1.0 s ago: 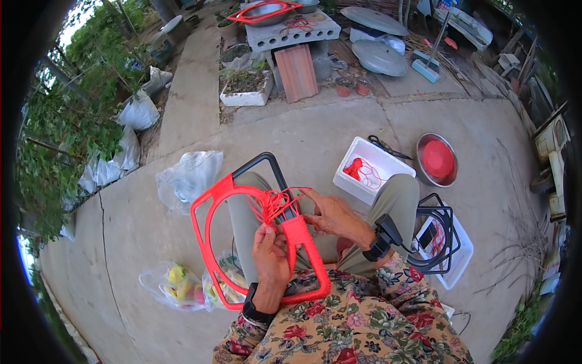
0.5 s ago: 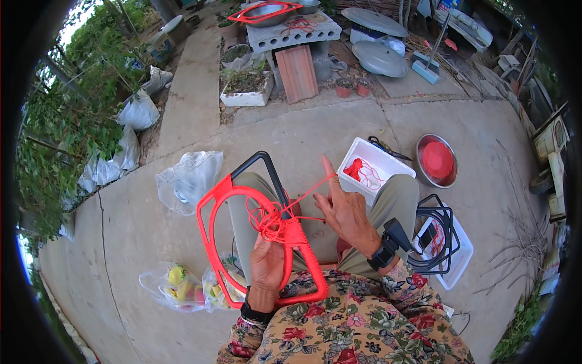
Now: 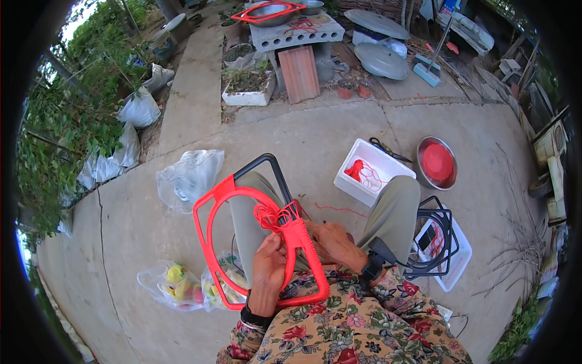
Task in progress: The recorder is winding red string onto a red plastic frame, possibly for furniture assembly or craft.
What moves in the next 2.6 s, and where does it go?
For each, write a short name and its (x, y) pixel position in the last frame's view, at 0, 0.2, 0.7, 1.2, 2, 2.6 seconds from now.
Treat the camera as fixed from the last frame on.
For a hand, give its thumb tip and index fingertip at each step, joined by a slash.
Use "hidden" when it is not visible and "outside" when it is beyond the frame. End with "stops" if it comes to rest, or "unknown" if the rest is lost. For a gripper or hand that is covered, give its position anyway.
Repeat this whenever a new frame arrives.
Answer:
bundle of red string: (272, 216) (270, 212) (286, 216) (297, 204) (304, 216) (341, 198)
left hand: (275, 236)/(277, 231) (280, 226)/(284, 222) (292, 230)/(301, 228) (284, 226)/(278, 210) (280, 216)/(280, 212) (282, 216)/(276, 214)
right hand: (307, 238)/(301, 218) (294, 234)/(292, 230) (301, 224)/(297, 230) (316, 208)/(312, 201) (303, 220)/(311, 207) (336, 202)/(338, 192)

